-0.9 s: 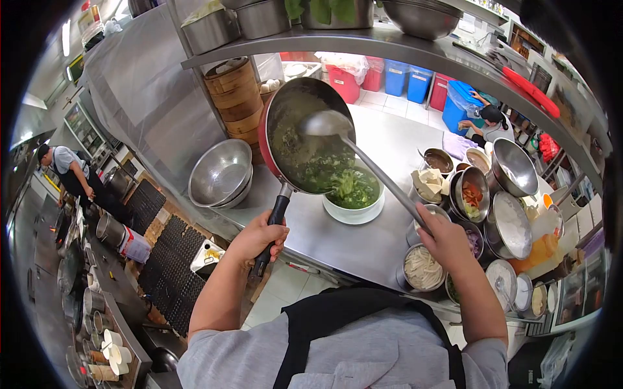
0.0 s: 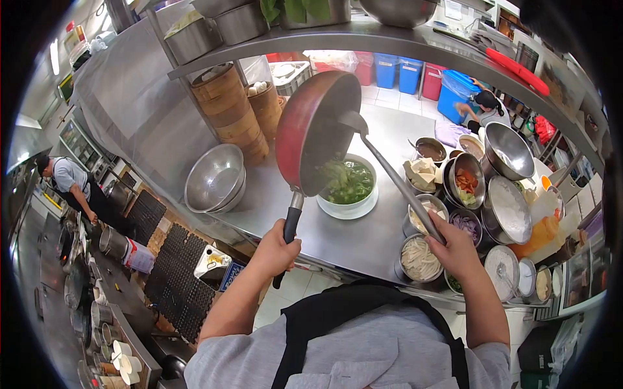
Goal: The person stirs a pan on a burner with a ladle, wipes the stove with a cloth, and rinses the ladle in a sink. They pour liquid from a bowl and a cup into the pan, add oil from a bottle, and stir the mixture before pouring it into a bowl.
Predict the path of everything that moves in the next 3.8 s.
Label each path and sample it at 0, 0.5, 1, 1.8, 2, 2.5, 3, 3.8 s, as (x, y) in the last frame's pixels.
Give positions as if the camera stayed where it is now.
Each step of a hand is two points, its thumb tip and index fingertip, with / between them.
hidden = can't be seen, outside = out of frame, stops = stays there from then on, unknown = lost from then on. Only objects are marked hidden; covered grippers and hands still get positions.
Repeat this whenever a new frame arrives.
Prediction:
red wok pan with black handle: (317, 134) (339, 140) (328, 135) (310, 131) (318, 135) (321, 133) (278, 129) (241, 135)
long steel ladle: (387, 170) (386, 215) (395, 177) (393, 167) (399, 152) (397, 210) (402, 194) (375, 196)
left hand: (301, 240)/(293, 234) (309, 245)/(299, 234) (313, 242)/(307, 236) (296, 241)/(290, 234) (306, 245)/(299, 238) (309, 237)/(301, 232) (290, 231)/(284, 227) (243, 235)/(246, 229)
right hand: (430, 238)/(432, 208) (428, 276)/(427, 249) (415, 239)/(415, 215) (455, 227)/(447, 205) (441, 222)/(442, 192) (461, 264)/(455, 237) (450, 262)/(449, 235) (428, 254)/(424, 227)

